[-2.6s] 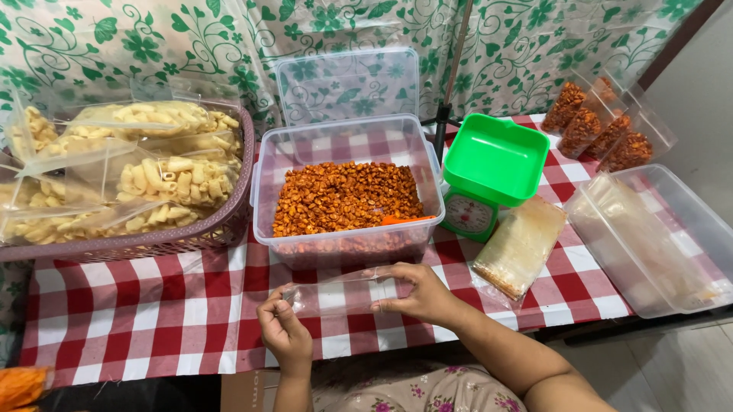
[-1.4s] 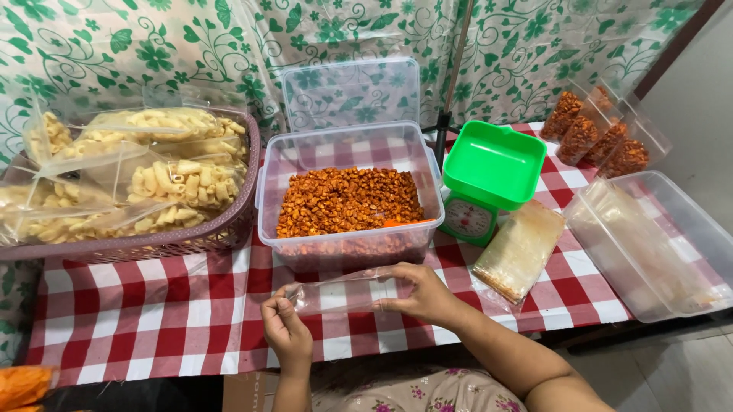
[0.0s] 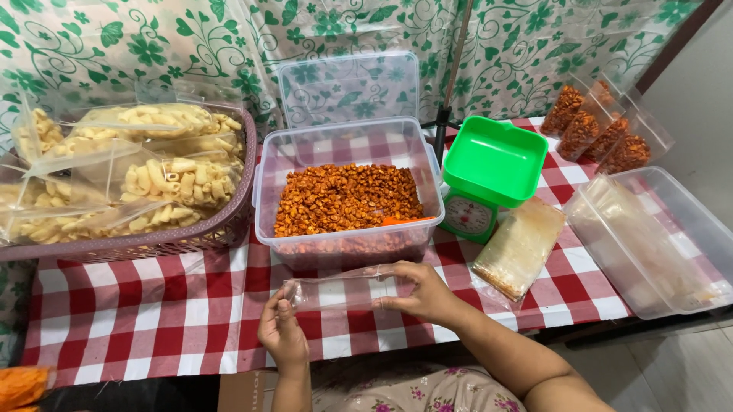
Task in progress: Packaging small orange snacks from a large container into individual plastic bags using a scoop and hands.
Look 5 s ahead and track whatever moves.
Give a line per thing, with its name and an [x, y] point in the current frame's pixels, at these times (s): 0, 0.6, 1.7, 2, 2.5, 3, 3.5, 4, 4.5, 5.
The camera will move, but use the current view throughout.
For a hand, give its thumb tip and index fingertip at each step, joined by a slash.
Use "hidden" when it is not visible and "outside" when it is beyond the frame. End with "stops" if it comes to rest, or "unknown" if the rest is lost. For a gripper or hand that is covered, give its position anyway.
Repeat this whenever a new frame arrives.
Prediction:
small clear zip bag: [341, 292] [344, 292] [344, 293] [340, 294] [288, 302] [296, 301] [304, 292] [335, 258] [334, 249] [333, 250]
orange plastic scoop: [403, 220] [403, 220] [403, 220] [403, 220] [403, 220] [396, 220] [375, 201] [355, 183] [335, 165] [344, 170]
left hand: [286, 304]/[287, 291] [292, 296]/[294, 297] [374, 335]/[317, 287] [335, 310]/[332, 263] [321, 316]/[286, 274] [320, 313]/[296, 267] [327, 306]/[306, 256] [356, 261]/[349, 215] [356, 242]/[353, 209] [356, 238]/[353, 207]
right hand: [379, 306]/[371, 274] [378, 307]/[371, 276] [376, 307]/[366, 277] [352, 302]/[340, 289] [397, 201]/[389, 186] [411, 213]/[411, 212] [361, 216]/[370, 210] [331, 194]/[340, 192] [322, 165]/[322, 165] [332, 143]/[335, 156]

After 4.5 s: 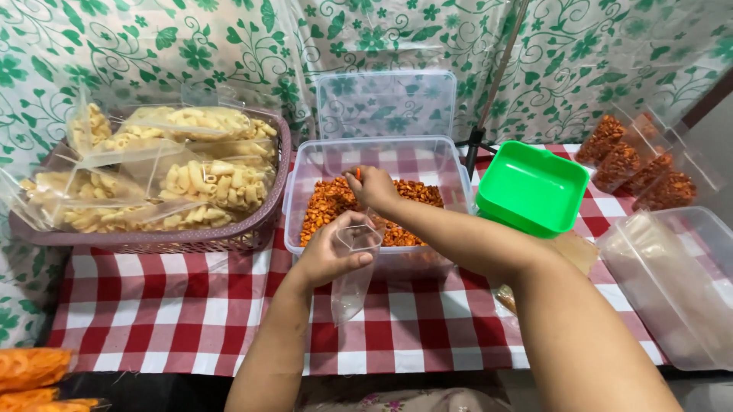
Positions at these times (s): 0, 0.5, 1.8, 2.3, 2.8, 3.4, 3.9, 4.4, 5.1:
small clear zip bag: [353, 270] [352, 271] [383, 204] [363, 217] [361, 196] [343, 211] [337, 215] [362, 200] [377, 200]
orange plastic scoop: [359, 179] [367, 184] [431, 95] [380, 134] [415, 131] [389, 170] [377, 189] [434, 133] [398, 153]
left hand: [376, 266]/[376, 230] [377, 261]/[375, 227] [417, 167]/[405, 158] [373, 170]/[375, 155] [394, 190]/[363, 159] [371, 227]/[338, 192] [372, 225]/[330, 189] [391, 207]/[358, 170] [405, 191]/[380, 161]
right hand: [346, 178]/[346, 177] [358, 157]/[359, 169] [432, 38]/[424, 26] [363, 187]/[348, 176] [416, 114]/[407, 101] [364, 207]/[364, 204] [383, 162]/[379, 176] [462, 82]/[455, 91] [388, 189]/[379, 186]

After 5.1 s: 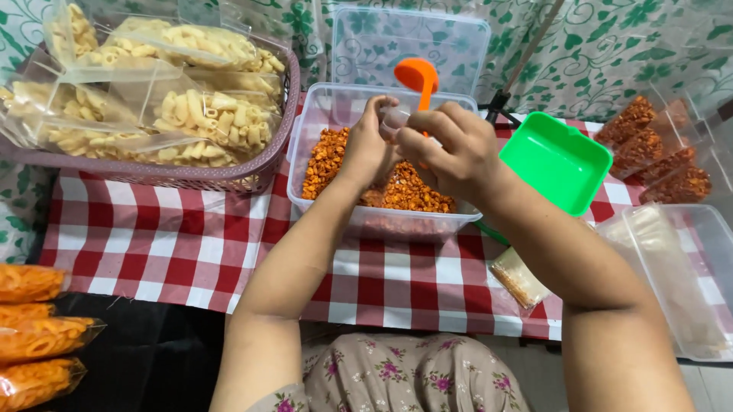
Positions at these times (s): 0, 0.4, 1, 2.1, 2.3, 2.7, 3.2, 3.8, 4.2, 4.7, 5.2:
small clear zip bag: [387, 149] [333, 150] [346, 150] [384, 155] [380, 166] [361, 146] [338, 152] [341, 151] [346, 156] [388, 151] [360, 148]
orange plastic scoop: [424, 97] [415, 168] [385, 135] [432, 73] [400, 85] [423, 41] [391, 183] [381, 113] [430, 84] [411, 77] [427, 48]
left hand: [419, 143]/[395, 106] [365, 154]/[325, 127] [378, 157]/[339, 126] [423, 151]/[386, 111] [408, 137]/[384, 97] [397, 134]/[361, 98] [372, 159]/[334, 121] [372, 160]/[334, 124] [376, 151]/[344, 116] [421, 142]/[397, 102] [389, 130]/[351, 101]
right hand: [407, 138]/[398, 133] [381, 115]/[387, 122] [375, 128]/[376, 140] outside/[436, 17] [387, 82]/[394, 78] [439, 33]/[426, 42] [357, 144]/[367, 151] [388, 85]/[384, 101] [455, 23]/[448, 44] [408, 55]/[416, 62] [456, 102]/[444, 95]

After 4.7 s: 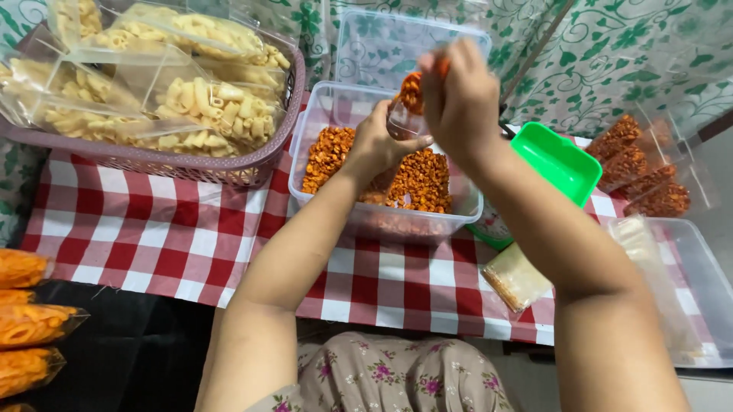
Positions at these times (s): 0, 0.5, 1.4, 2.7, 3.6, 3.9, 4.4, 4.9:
small clear zip bag: [393, 154] [367, 148] [329, 153] [343, 202] [321, 277] [350, 265] [416, 267] [423, 271]
orange plastic scoop: [426, 80] [443, 52] [408, 124] [373, 142] [369, 181] [368, 193] [380, 195] [380, 195]
left hand: [426, 147]/[403, 108] [398, 132]/[361, 103] [363, 158]/[322, 129] [365, 230]/[339, 148] [341, 295]/[324, 250] [373, 290]/[358, 243] [441, 301]/[417, 244] [426, 294]/[427, 252]
right hand: [425, 58]/[432, 65] [472, 104]/[458, 98] [425, 76]/[418, 94] [369, 173]/[366, 166] [367, 205]/[365, 203] [406, 193]/[376, 180] [459, 312]/[463, 252] [430, 289]/[435, 257]

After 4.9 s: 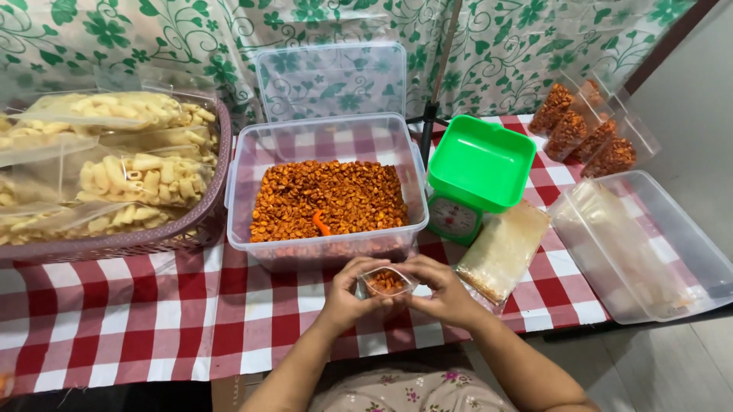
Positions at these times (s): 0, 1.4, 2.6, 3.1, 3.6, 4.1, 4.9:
small clear zip bag: [386, 285] [388, 271] [395, 273] [402, 273] [406, 270] [518, 119] [499, 130]
left hand: [395, 307]/[388, 264] [398, 291]/[384, 258] [396, 276]/[391, 254] [401, 267]/[401, 256] [401, 268]/[398, 236] [354, 270]/[365, 254] [363, 276]/[371, 266]
right hand: [396, 301]/[393, 268] [393, 292]/[398, 248] [402, 283]/[401, 252] [411, 268]/[410, 252] [421, 259]/[421, 253] [546, 98]/[552, 98] [539, 163]/[578, 139]

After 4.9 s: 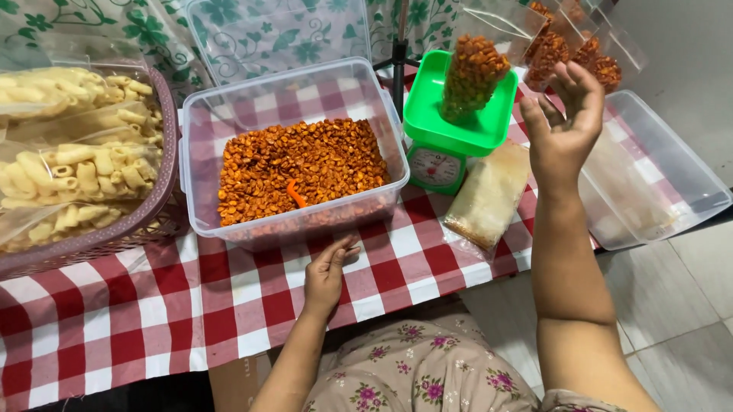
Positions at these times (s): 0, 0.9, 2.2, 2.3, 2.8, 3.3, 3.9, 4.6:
small clear zip bag: [478, 69] [483, 66] [356, 269] stops
left hand: [344, 251]/[352, 239] [357, 268]/[361, 268] [350, 255]/[350, 249] [349, 254]/[349, 250] [349, 257]/[349, 252] [349, 259]/[349, 257] [346, 259]/[346, 257] [336, 261]/[335, 261]
right hand: [525, 104]/[570, 69] [511, 35]/[513, 24] [355, 263]/[357, 248] [353, 265]/[355, 241] [353, 262]/[355, 237] [353, 261]/[359, 246] [360, 261]/[364, 255] [371, 259]/[372, 252]

